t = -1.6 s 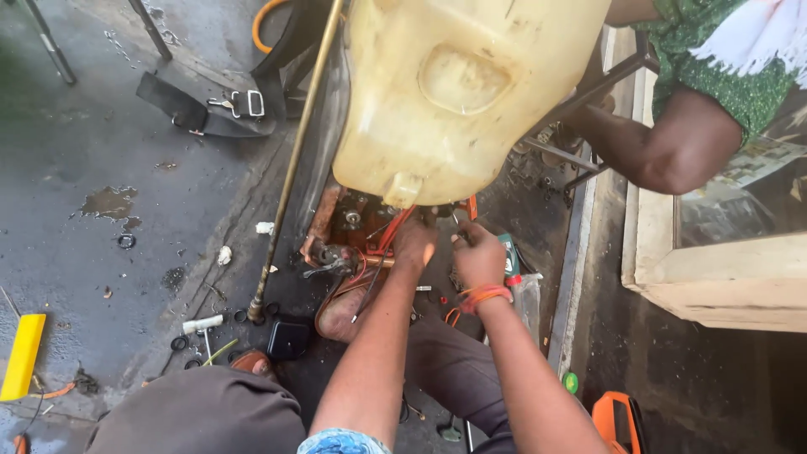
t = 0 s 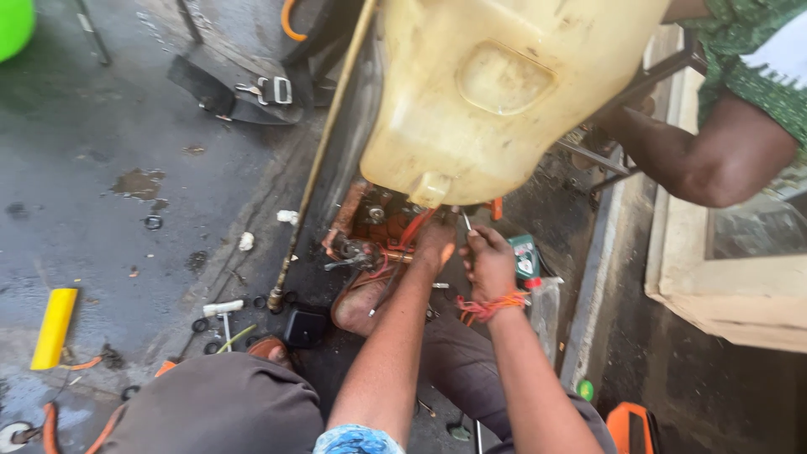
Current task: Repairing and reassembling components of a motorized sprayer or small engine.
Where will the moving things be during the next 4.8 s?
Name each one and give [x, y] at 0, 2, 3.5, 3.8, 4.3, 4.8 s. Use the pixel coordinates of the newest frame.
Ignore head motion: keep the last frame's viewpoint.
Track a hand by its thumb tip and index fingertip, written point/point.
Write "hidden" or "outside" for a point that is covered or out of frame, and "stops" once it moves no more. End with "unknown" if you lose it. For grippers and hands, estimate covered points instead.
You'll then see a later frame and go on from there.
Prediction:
green-handled screwdriver: [470, 237] hidden [512, 244] [512, 250] [468, 266] [469, 266]
left hand: [453, 208]/[450, 218] [484, 215]/[488, 225] [488, 217]/[493, 230] [487, 224]/[489, 234] [445, 245]/[447, 244] [454, 226]/[449, 229]

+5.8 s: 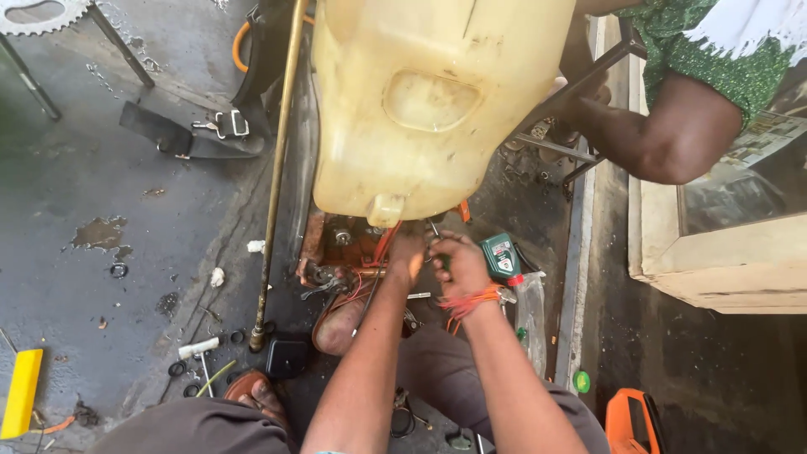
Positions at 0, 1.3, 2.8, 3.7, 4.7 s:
green-handled screwdriver: [441, 252] hidden [439, 243] [454, 240] [454, 229]
left hand: [422, 225]/[423, 221] [419, 235]/[419, 237] [411, 217]/[416, 220] [436, 227]/[428, 213] [435, 223]/[427, 212]

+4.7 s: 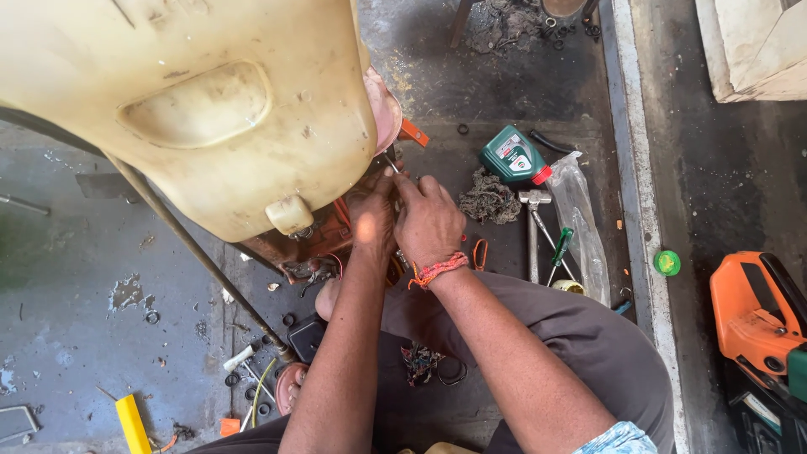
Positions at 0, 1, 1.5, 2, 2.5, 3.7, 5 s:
green-handled screwdriver: [397, 174] [398, 180] [396, 181] [389, 174] [393, 175] [437, 212] [437, 212]
left hand: [390, 170]/[383, 158] [393, 183]/[383, 162] [383, 166]/[375, 169] [379, 165]/[376, 165] [379, 165]/[372, 167] [304, 282]/[303, 282] [300, 209]/[302, 196]
right hand: [406, 203]/[397, 178] [400, 198]/[394, 173] [401, 195]/[397, 173] [399, 198]/[389, 172] [390, 183]/[390, 167] [360, 218]/[359, 205] [332, 206]/[321, 193]

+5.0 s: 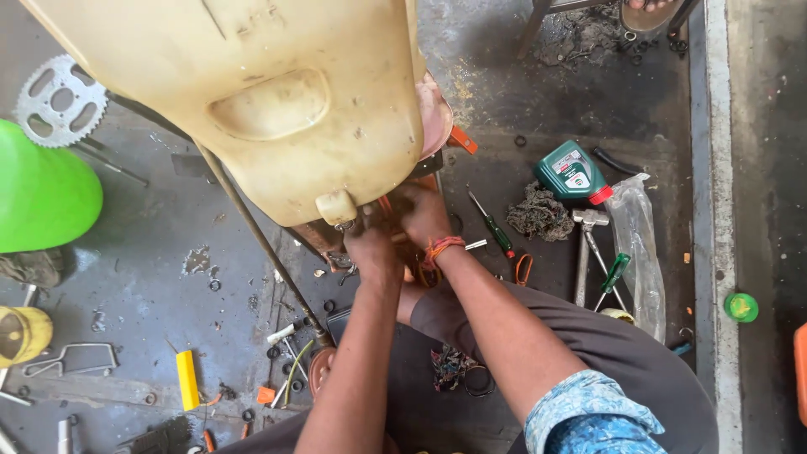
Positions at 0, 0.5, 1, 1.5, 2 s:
thin black cable with metal tip: hidden [370, 269] [403, 294] [409, 288] [404, 285]
left hand: [371, 206]/[374, 194] [361, 258]/[371, 260] [381, 227]/[378, 217] [381, 226]/[377, 213] [373, 220]/[369, 212]
right hand: [400, 207]/[391, 193] [385, 272]/[381, 277] [403, 315]/[396, 327] [415, 301]/[412, 312] [409, 308]/[409, 330]

